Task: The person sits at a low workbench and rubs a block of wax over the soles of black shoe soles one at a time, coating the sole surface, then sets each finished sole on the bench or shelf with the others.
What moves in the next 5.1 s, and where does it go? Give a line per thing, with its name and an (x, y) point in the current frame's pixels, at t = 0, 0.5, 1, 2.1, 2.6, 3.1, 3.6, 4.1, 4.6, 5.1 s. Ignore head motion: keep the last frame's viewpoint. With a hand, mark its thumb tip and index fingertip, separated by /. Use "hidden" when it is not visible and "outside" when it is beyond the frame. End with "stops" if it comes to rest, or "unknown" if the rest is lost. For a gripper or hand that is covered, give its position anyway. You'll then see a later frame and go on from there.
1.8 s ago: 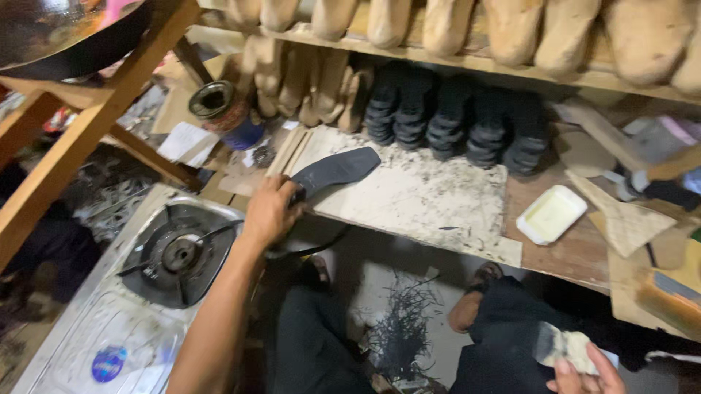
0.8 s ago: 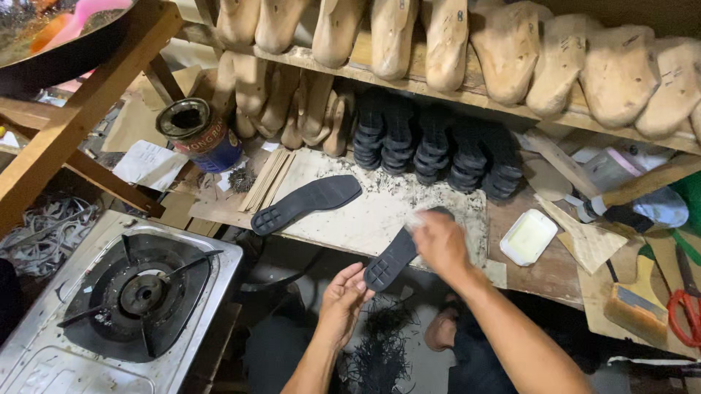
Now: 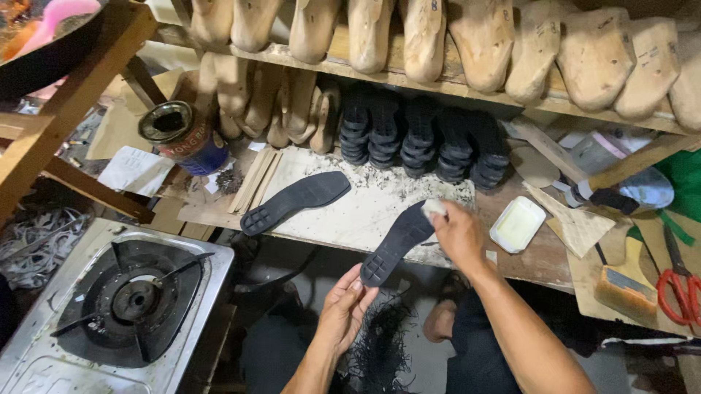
small tape-wrapped applicator: (433, 208) (369, 259) (380, 268) (421, 195) (447, 188) (446, 250) (422, 204) (453, 253) (506, 282) outside
black shoe sole: (399, 240) (401, 232) (395, 233) (396, 235) (403, 230) (405, 236) (402, 247) (407, 246) (462, 300) outside
left hand: (358, 281)/(365, 263) (360, 276)/(366, 258) (353, 269)/(360, 253) (363, 272)/(366, 254) (363, 270)/(367, 253) (367, 278)/(368, 258) (373, 287)/(372, 264) (377, 292)/(374, 267) (442, 360)/(436, 328) (430, 393)/(428, 367)
right hand: (430, 218)/(429, 206) (377, 263)/(370, 251) (392, 277)/(380, 263) (424, 200)/(422, 188) (448, 192)/(446, 183) (443, 258)/(443, 244) (428, 212)/(421, 200) (452, 263)/(458, 236) (484, 329)/(521, 285) outside

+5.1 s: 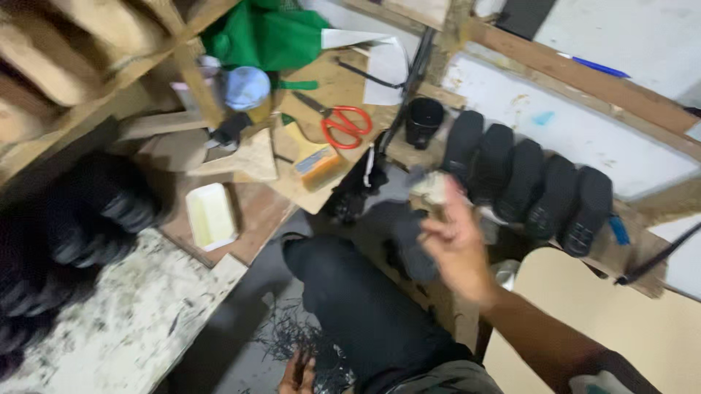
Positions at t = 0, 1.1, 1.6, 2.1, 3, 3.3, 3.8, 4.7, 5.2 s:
small tape-wrapped applicator: (428, 188) (555, 152) hidden hidden (186, 194) (185, 197) (123, 258) (94, 263) (109, 281)
black shoe sole: (403, 235) (552, 182) hidden hidden hidden hidden hidden hidden hidden
black shoe sole: outside outside outside (54, 383) (177, 288) (179, 288) (178, 290) (177, 284) (174, 291)
left hand: (311, 344)/(297, 329) (298, 352)/(288, 335) outside outside outside/(123, 383) outside/(124, 381) outside/(129, 377) outside/(129, 374) outside/(124, 378)
right hand: (423, 239)/(447, 181) (527, 175)/(569, 147) unknown

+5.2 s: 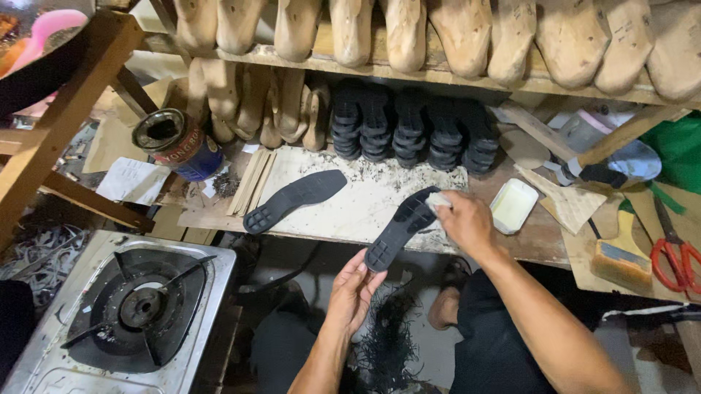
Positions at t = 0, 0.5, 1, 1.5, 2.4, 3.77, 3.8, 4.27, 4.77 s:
small tape-wrapped applicator: (437, 200) (398, 216) (375, 248) (394, 262) (434, 200) (471, 250) (472, 256) (513, 280) outside
black shoe sole: (401, 228) (398, 228) (403, 219) (402, 220) (405, 217) (415, 228) (418, 229) (470, 304) outside
left hand: (364, 263)/(372, 247) (365, 261)/(373, 245) (365, 257)/(372, 242) (362, 255)/(369, 239) (372, 255)/(374, 237) (386, 271)/(386, 251) (389, 274)/(388, 254) (447, 368)/(434, 332) (434, 389)/(430, 354)
right hand: (429, 214)/(427, 202) (403, 217)/(399, 208) (381, 251)/(376, 239) (407, 265)/(389, 253) (435, 199)/(437, 188) (472, 253)/(481, 224) (473, 258)/(481, 232) (490, 333)/(530, 288) outside

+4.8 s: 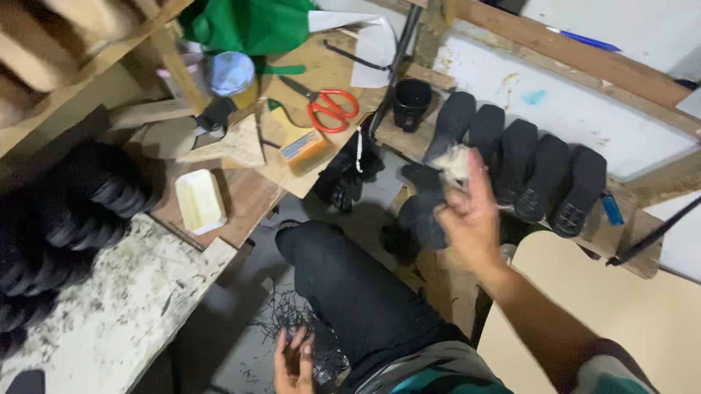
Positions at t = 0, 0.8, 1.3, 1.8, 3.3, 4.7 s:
small tape-wrapped applicator: (452, 163) (561, 154) hidden hidden (85, 242) (96, 379)
black shoe sole: (424, 205) (562, 176) hidden hidden hidden hidden
black shoe sole: (27, 381) (27, 381) (29, 388) (62, 352) (173, 267) (168, 264)
left hand: (305, 341)/(282, 324) (298, 340)/(286, 324) outside outside (136, 369)/(127, 351) (124, 372)/(115, 351)
right hand: (442, 210)/(475, 152) (552, 164)/(576, 144) unknown

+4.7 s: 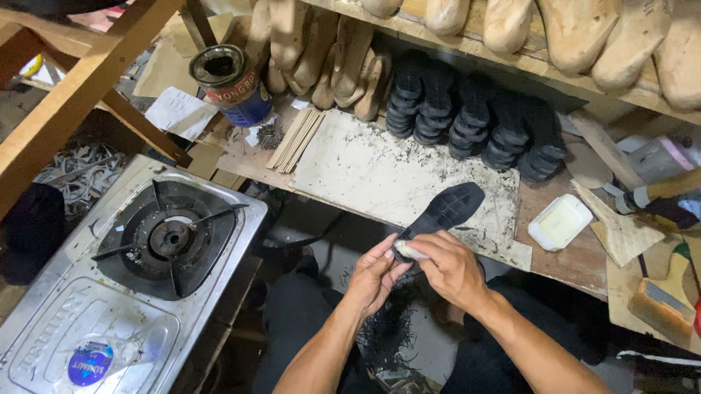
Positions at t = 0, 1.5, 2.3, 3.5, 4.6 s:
small tape-wrapped applicator: (409, 251) (457, 214) (439, 195) (489, 286) outside
black shoe sole: (436, 219) (435, 212) (430, 214) (455, 248) outside
left hand: (391, 250)/(399, 233) (392, 244)/(393, 224) (395, 243)/(394, 220) (423, 296)/(411, 260) outside/(410, 374)
right hand: (423, 257)/(413, 243) (455, 219)/(455, 207) (449, 197)/(445, 183) (487, 301)/(499, 277) outside

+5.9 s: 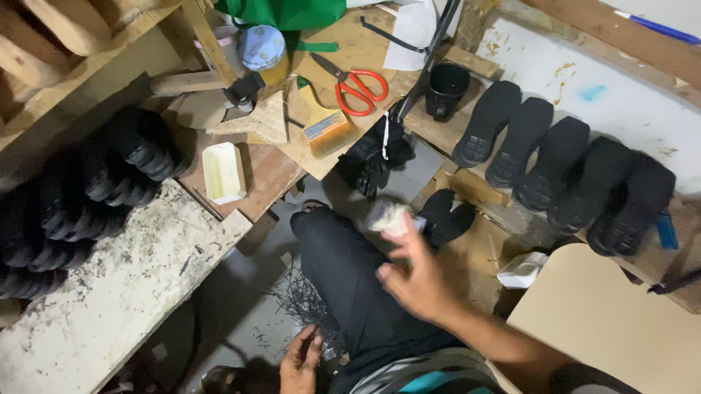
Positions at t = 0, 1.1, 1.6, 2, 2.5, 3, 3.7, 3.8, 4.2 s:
small tape-wrapped applicator: (391, 218) (372, 252) (392, 235) (392, 225) (393, 216) (252, 325) outside outside outside
stack of black shoe soles: (451, 224) (451, 224) (437, 210) (448, 198) (447, 240) (348, 190) outside outside outside
left hand: (319, 334)/(315, 320) (373, 260)/(366, 255) (386, 241)/(381, 233) (385, 232)/(381, 225) (386, 228)/(377, 227) (255, 330)/(262, 320) outside outside outside/(195, 385)
right hand: (385, 271)/(407, 213) (423, 240)/(423, 241) (447, 199)/(445, 207) (433, 189)/(427, 196) (443, 227)/(444, 235) (358, 205)/(351, 204) outside outside (135, 349)/(133, 349)

